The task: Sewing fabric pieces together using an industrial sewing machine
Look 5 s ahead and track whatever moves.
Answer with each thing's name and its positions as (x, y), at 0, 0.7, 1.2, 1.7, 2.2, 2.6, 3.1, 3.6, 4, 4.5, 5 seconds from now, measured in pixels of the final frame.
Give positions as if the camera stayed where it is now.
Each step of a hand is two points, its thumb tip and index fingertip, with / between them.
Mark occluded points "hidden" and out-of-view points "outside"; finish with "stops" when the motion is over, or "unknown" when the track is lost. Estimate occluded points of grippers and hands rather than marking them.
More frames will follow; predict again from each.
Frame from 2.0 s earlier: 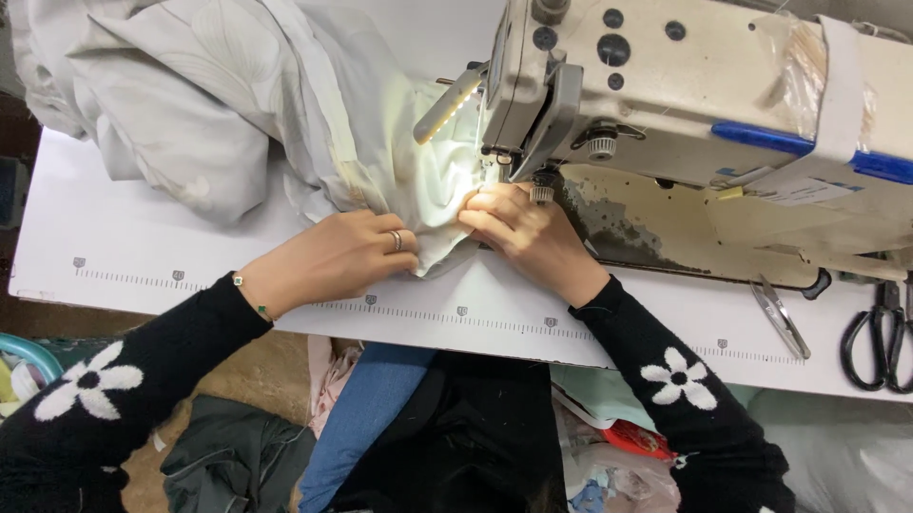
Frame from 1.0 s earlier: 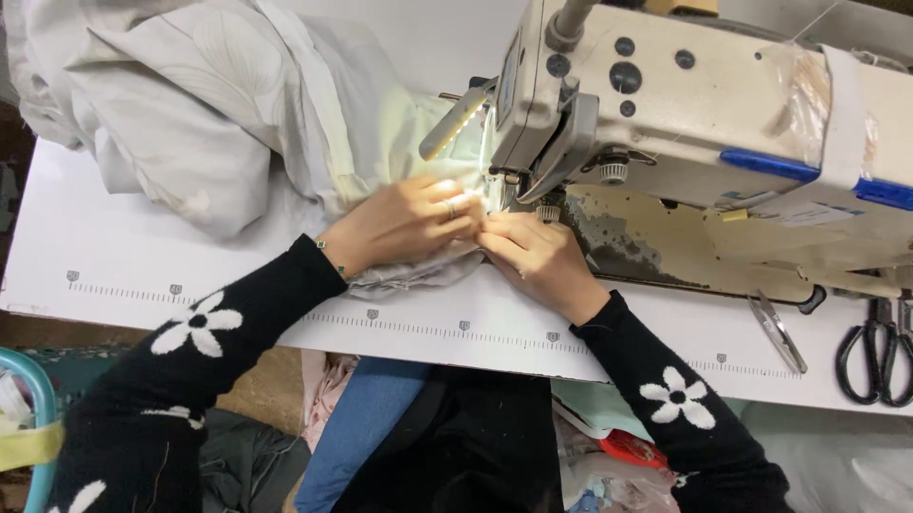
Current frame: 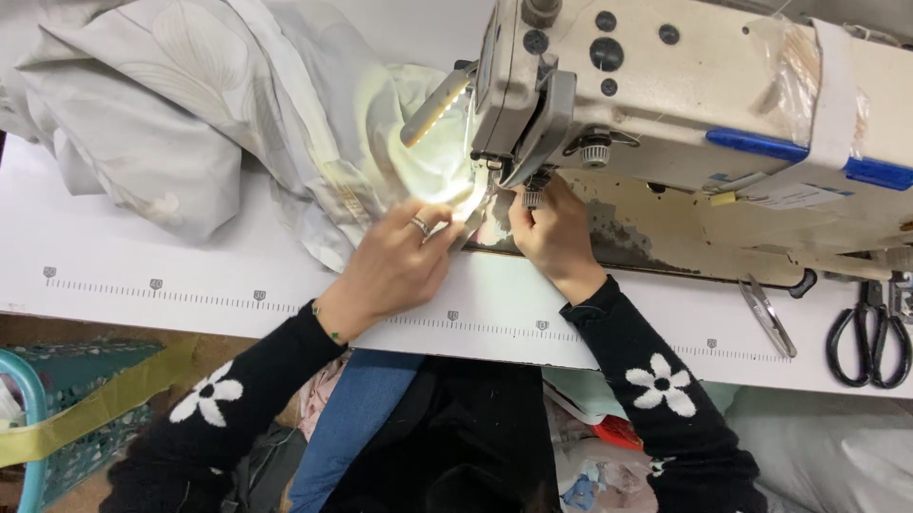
light gray floral fabric: (245, 117) (248, 120) (249, 117) (244, 115) (249, 121) (247, 118) (261, 112) (260, 100) (255, 104) (243, 110) (235, 123)
left hand: (451, 242)/(457, 225) (424, 251)/(440, 227) (411, 239)/(431, 219) (395, 213)/(422, 195) (401, 222)/(431, 214) (411, 229)/(437, 220) (426, 259)/(436, 250) (449, 205)/(454, 198) (448, 217)/(458, 202) (449, 221)/(452, 194) (458, 220)/(465, 177)
right hand: (519, 195)/(506, 195) (514, 194)/(493, 180) (516, 190)/(504, 178) (490, 191)/(490, 183) (489, 204)/(481, 198) (478, 228)/(476, 222) (446, 267)/(458, 251) (456, 249)/(455, 244) (449, 247)/(459, 243) (449, 255)/(454, 246) (461, 249)/(465, 243)

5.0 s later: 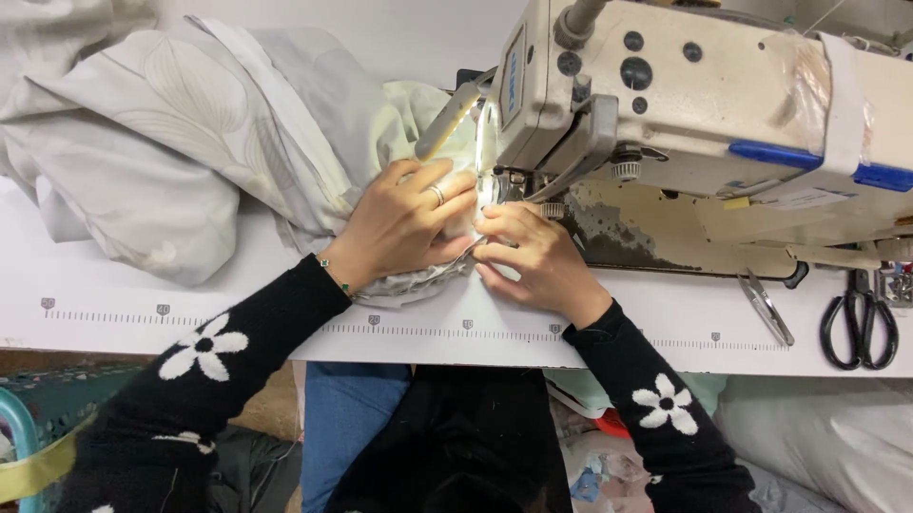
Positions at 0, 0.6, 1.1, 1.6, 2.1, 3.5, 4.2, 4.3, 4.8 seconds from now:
light gray floral fabric: (245, 150) (244, 171) (238, 179) (252, 165) (255, 115) (247, 141) stops
left hand: (471, 235)/(476, 192) (463, 277)/(453, 235) (440, 270)/(451, 268) (440, 217)/(460, 211) (445, 188)/(441, 195) (431, 273)/(430, 272) (474, 282)/(451, 265) (478, 242)/(474, 234) (468, 223)/(474, 209)
right hand: (476, 264)/(479, 257) (486, 247)/(484, 234) (468, 258)/(470, 244) (479, 242)/(480, 245) (460, 242)/(478, 253) (484, 248)/(477, 237) (486, 246)/(482, 241) (484, 250)/(483, 243) (490, 245)/(484, 232)

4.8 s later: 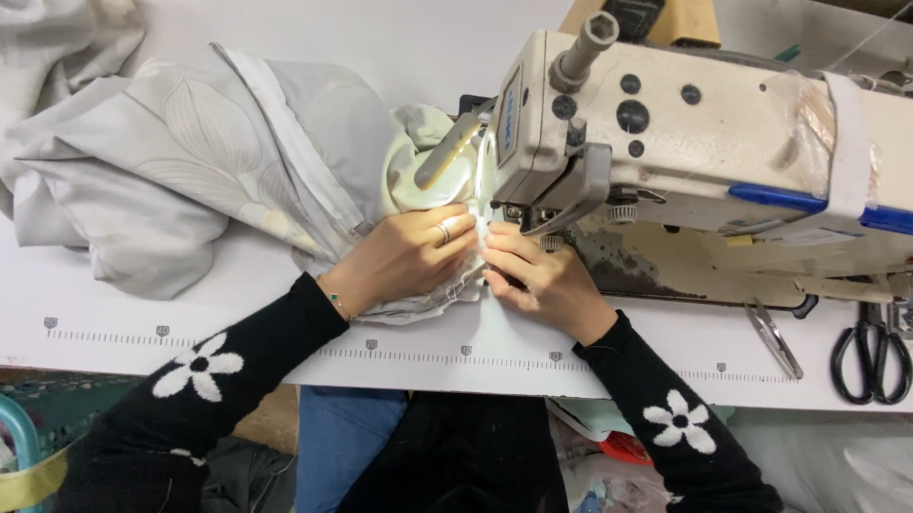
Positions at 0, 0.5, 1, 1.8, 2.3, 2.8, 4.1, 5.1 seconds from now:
light gray floral fabric: (248, 171) (241, 183) (235, 188) (237, 182) (243, 176) (238, 195) (235, 179) (224, 175)
left hand: (469, 249)/(475, 234) (468, 242)/(472, 223) (450, 289)/(449, 285) (477, 301)/(452, 291) (466, 249)/(462, 244) (465, 230)/(466, 217) (465, 221)/(445, 226) (459, 268)/(457, 257)
right hand: (490, 270)/(485, 257) (494, 251)/(488, 234) (493, 281)/(487, 275) (496, 265)/(489, 261) (501, 260)/(489, 255) (496, 246)/(489, 222) (486, 240)/(488, 234) (479, 241)/(467, 233)

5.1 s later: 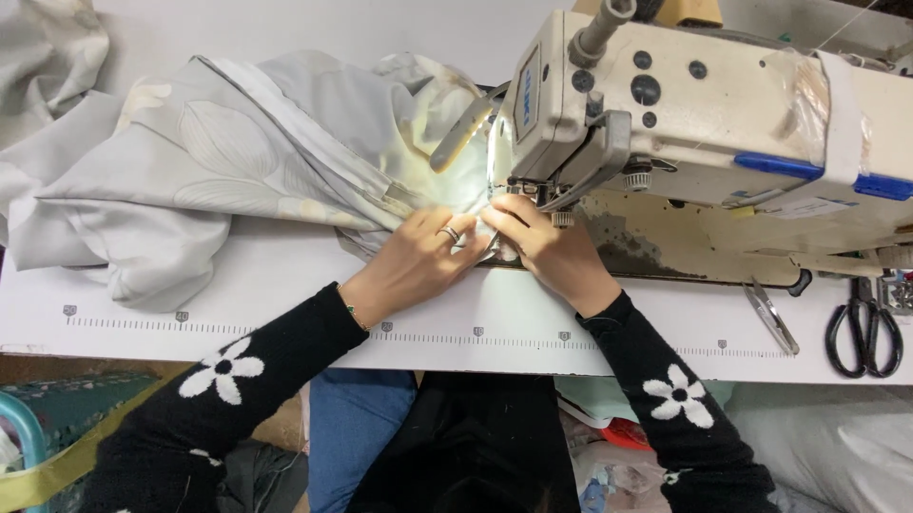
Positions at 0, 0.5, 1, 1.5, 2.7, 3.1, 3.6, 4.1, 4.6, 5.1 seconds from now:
light gray floral fabric: (260, 162) (247, 167) (241, 170) (245, 167) (243, 159) (245, 157) (243, 158) (243, 157) (241, 156) (249, 153)
left hand: (481, 250)/(478, 241) (474, 250)/(475, 240) (472, 250)/(475, 243) (475, 252)/(466, 254) (470, 188)/(452, 212) (467, 189)/(445, 214) (470, 194)/(443, 217) (467, 190)/(447, 213) (466, 200)/(445, 221) (492, 231)/(479, 219)
right hand: (500, 224)/(489, 217) (477, 224)/(478, 208) (503, 243)/(509, 236) (493, 261)/(484, 266) (491, 205)/(492, 212) (500, 220)/(499, 215) (500, 223)/(495, 225) (504, 215)/(498, 221) (464, 249)/(456, 253) (515, 261)/(517, 256)

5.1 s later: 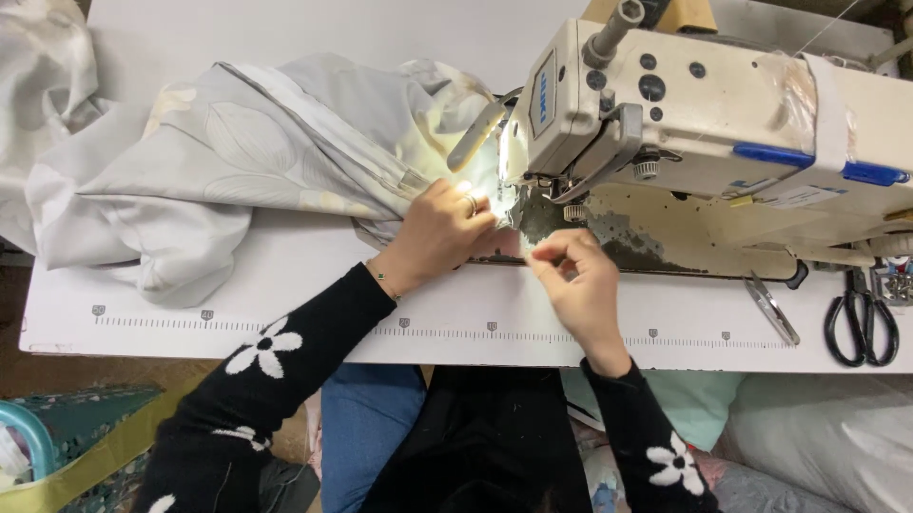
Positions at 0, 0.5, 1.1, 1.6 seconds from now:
light gray floral fabric: (274, 162) (283, 141) (297, 134) (300, 132)
left hand: (503, 234)/(489, 223) (496, 222)/(485, 229) (489, 222)/(487, 224) (478, 213)/(492, 224)
right hand: (525, 261)/(527, 256) (521, 223)/(515, 217) (523, 228)/(516, 222) (538, 221)/(526, 213)

